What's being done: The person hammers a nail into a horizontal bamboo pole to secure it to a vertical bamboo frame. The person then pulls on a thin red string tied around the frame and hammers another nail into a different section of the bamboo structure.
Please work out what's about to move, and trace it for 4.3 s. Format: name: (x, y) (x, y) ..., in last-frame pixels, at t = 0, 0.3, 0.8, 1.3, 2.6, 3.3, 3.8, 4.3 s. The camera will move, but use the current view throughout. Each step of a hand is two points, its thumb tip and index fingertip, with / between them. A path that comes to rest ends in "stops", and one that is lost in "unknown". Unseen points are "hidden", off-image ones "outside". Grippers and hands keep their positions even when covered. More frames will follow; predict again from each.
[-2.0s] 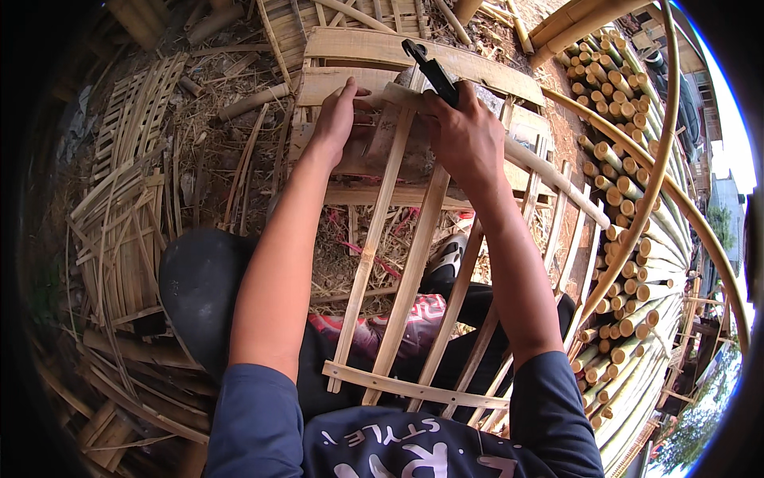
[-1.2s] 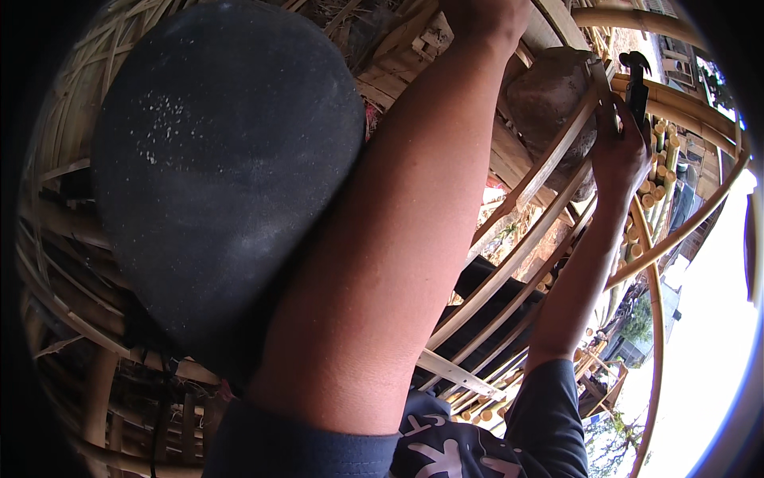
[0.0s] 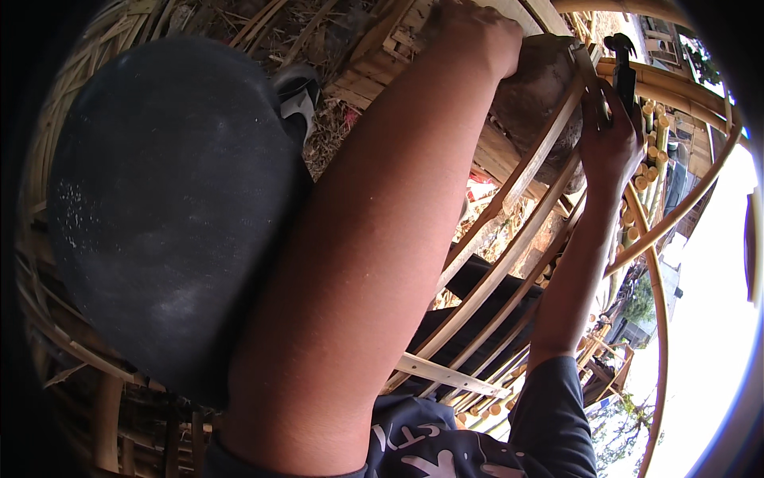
black claw hammer: (624, 78) (645, 90) (680, 106) (687, 115) (716, 245) (702, 231) stops
slatted bamboo frame: (543, 261) (560, 267) (619, 264) (626, 270) (646, 298) (650, 285) stops
left hand: (502, 46)/(494, 42) (530, 47)/(521, 39) (560, 56)/(561, 43) (580, 67)/(580, 63) (713, 145)/(709, 134) (707, 146)/(703, 134) (711, 151)/(708, 140) (711, 149)/(709, 139)
right hand: (591, 94)/(600, 81) (609, 102)/(619, 87) (653, 119)/(662, 107) (664, 128)/(674, 115) (702, 263)/(707, 245) (688, 247)/(695, 233) stops

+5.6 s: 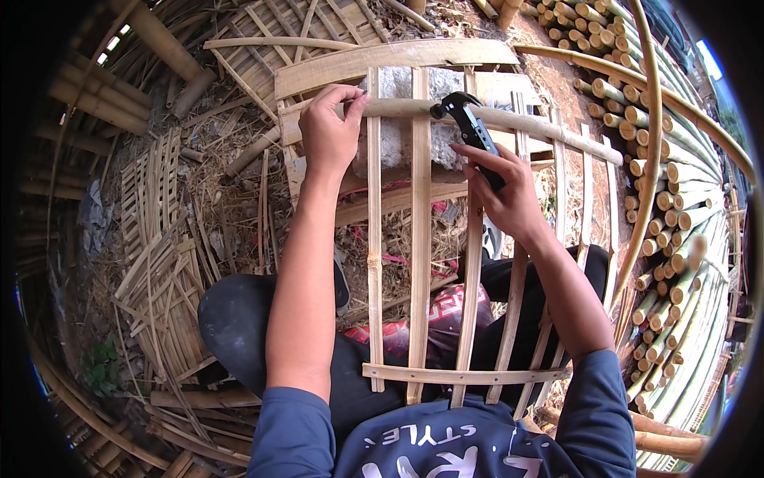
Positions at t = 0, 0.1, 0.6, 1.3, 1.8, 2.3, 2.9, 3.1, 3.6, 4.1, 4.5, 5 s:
black claw hammer: (473, 131) (470, 127) (382, 93) (350, 99) (350, 115) (390, 98) (403, 104) (400, 102) (363, 108) (363, 121) stops
slatted bamboo frame: (473, 253) (469, 256) (444, 258) (425, 247) (421, 251) (436, 247) (452, 241) (448, 240) (438, 244) (429, 244) stops
small metal nail: (365, 92) (360, 95) (341, 103) (331, 108) (332, 117) (340, 109) (357, 105) (353, 107) (343, 114) (340, 118) stops
left hand: (366, 97)/(357, 96) (363, 99)/(354, 98) (341, 108)/(333, 106) (331, 111)/(326, 108) (331, 122)/(326, 119) (341, 114)/(336, 110) (357, 110)/(350, 107) (355, 111)/(348, 108) (343, 117)/(338, 113) (340, 122)/(335, 117) (335, 127)/(330, 123) (338, 129)/(332, 124)
right hand: (468, 173)/(458, 144) (472, 165)/(466, 122) (399, 127)/(391, 65) (367, 121)/(351, 76) (363, 136)/(355, 96) (394, 121)/(394, 82) (408, 126)/(408, 94) (403, 126)/(404, 90) (379, 129)/(370, 86) (381, 143)/(366, 104) (372, 140)/(362, 101) (367, 139)/(360, 98)

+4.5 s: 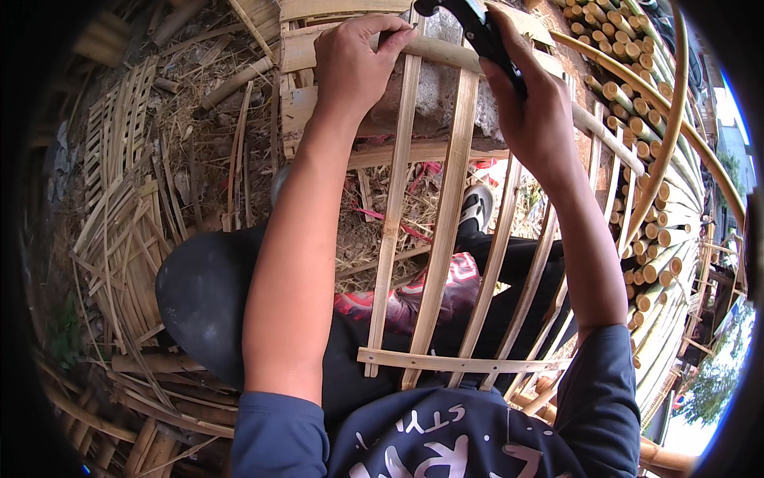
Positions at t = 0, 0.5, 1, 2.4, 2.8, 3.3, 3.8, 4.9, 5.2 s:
black claw hammer: (483, 32) (491, 27) (530, 25) outside outside (519, 12) (511, 22) (547, 62) (566, 27)
slatted bamboo frame: (504, 219) (504, 220) (497, 220) (498, 219) (498, 222) (499, 224) (489, 218) (512, 235) (507, 228)
left hand: (408, 34)/(398, 27) (413, 36)/(401, 29) (408, 40)/(394, 31) (406, 26)/(394, 21) (405, 30)/(393, 27) (405, 30)/(393, 25) (398, 37)/(389, 28) (427, 26)/(410, 22) (421, 30)/(407, 27)
right hand: (490, 64)/(503, 7) (490, 59)/(501, 2) (508, 52)/outside (501, 38)/outside (512, 26)/outside (491, 57)/outside (489, 63)/(507, 3) (539, 97)/(561, 48) (529, 65)/(565, 9)

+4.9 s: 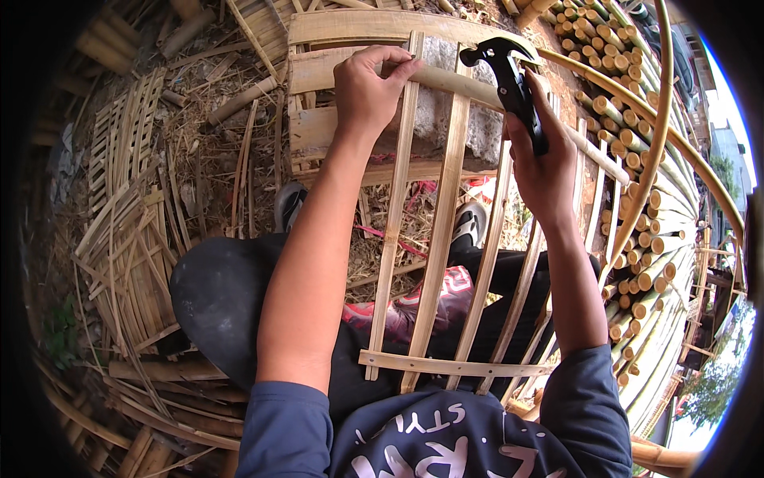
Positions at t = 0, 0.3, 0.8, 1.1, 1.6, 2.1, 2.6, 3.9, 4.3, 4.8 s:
black claw hammer: (516, 91) (528, 62) (482, 49) (508, 75) (496, 55) (518, 83) (540, 65) (438, 89) (478, 77) (434, 90)
slatted bamboo frame: (493, 234) (489, 229) (482, 224) (476, 226) (482, 216) (492, 237) (496, 240) (475, 229) stops
small metal nail: (415, 57) (413, 58) (404, 59) (402, 66) (410, 54) (419, 66) (424, 56) hidden (406, 66) (402, 71)
left hand: (422, 63)/(409, 59) (417, 65)/(405, 62) (407, 61)/(398, 59) (405, 72)/(398, 68) (412, 66)/(404, 62) (425, 73)/(414, 63) (419, 62)/(415, 57) (409, 67)/(405, 63) (406, 79)/(402, 76) (406, 78)/(399, 73)
right hand: (509, 120)/(527, 77) (499, 95)/(528, 47) (464, 87)/(478, 37) (459, 102)/(474, 58) (462, 89)/(476, 44) (515, 106)/(532, 64) (510, 93)/(546, 37) (455, 108)/(467, 66) (453, 119)/(462, 79) (450, 113)/(464, 73)

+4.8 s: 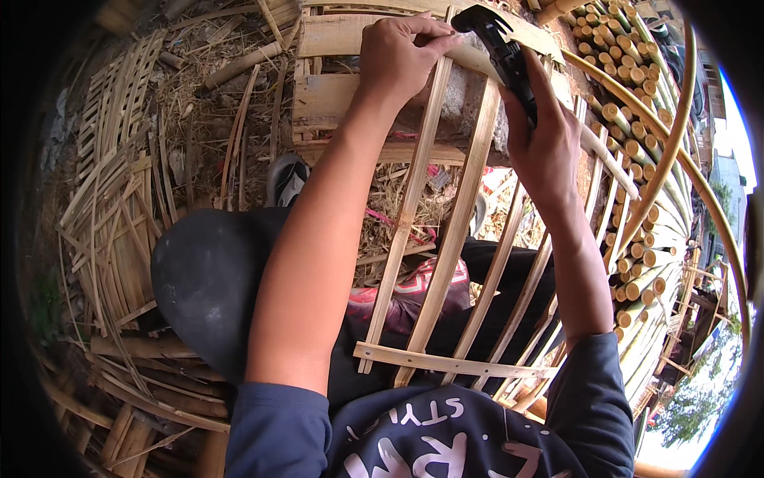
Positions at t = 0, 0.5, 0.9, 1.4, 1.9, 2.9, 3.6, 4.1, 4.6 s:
black claw hammer: (507, 60) (581, 86) (556, 69) (651, 124) (648, 189) (672, 245) (600, 64) (562, 44) (550, 52)
slatted bamboo frame: (510, 228) (508, 225) (511, 226) (538, 240) (552, 247) (566, 284) (537, 248) (529, 227) (522, 227)
left hand: (460, 42)/(449, 35) (461, 36)/(450, 30) (463, 39)/(451, 32) (499, 48)/(482, 25) (508, 37)/(497, 26) (561, 87)/outside (501, 62)/(424, 47) (482, 57)/(415, 43) (475, 62)/(413, 45)
right hand: (520, 92)/(548, 50) (522, 90)/(548, 49) (536, 95)/(570, 58) (633, 148)/(658, 122) (633, 213)/(656, 182) (657, 271)/(681, 232) (594, 100)/(611, 45) (565, 83)/(588, 28) (552, 89)/(572, 45)

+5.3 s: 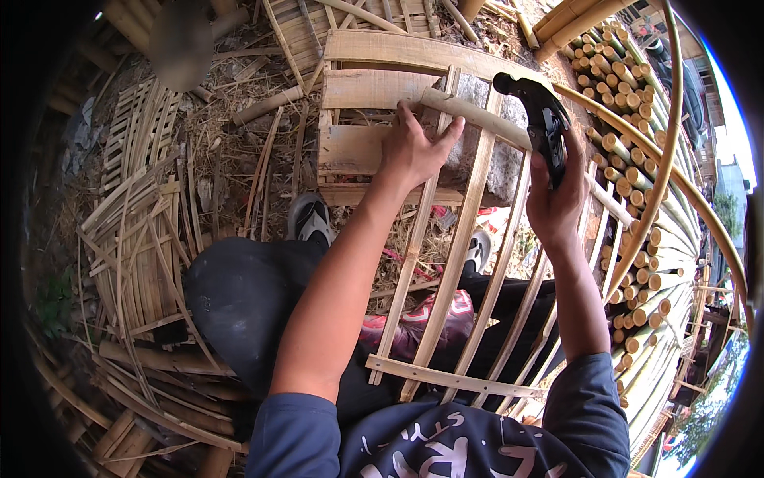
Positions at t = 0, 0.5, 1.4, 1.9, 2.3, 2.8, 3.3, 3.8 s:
black claw hammer: (547, 127) (605, 157) (513, 119) (499, 118) (507, 134) (491, 125) (596, 170) (652, 354)
slatted bamboo frame: (503, 257) (539, 277) (507, 254) (504, 248) (502, 256) (501, 248) (521, 263) (570, 325)
left hand: (453, 122)/(408, 106) (511, 169)/(495, 93) (473, 149)/(454, 97) (464, 151)/(454, 99) (465, 156)/(455, 103) (461, 153)/(454, 102) (475, 155)/(478, 96) (545, 221)/(514, 174)
right hand: (534, 153)/(561, 120) (595, 180)/(616, 150) (510, 151)/(516, 105) (505, 148)/(515, 109) (503, 157)/(517, 123) (498, 147)/(508, 114) (581, 198)/(604, 167) (643, 362)/(640, 352)

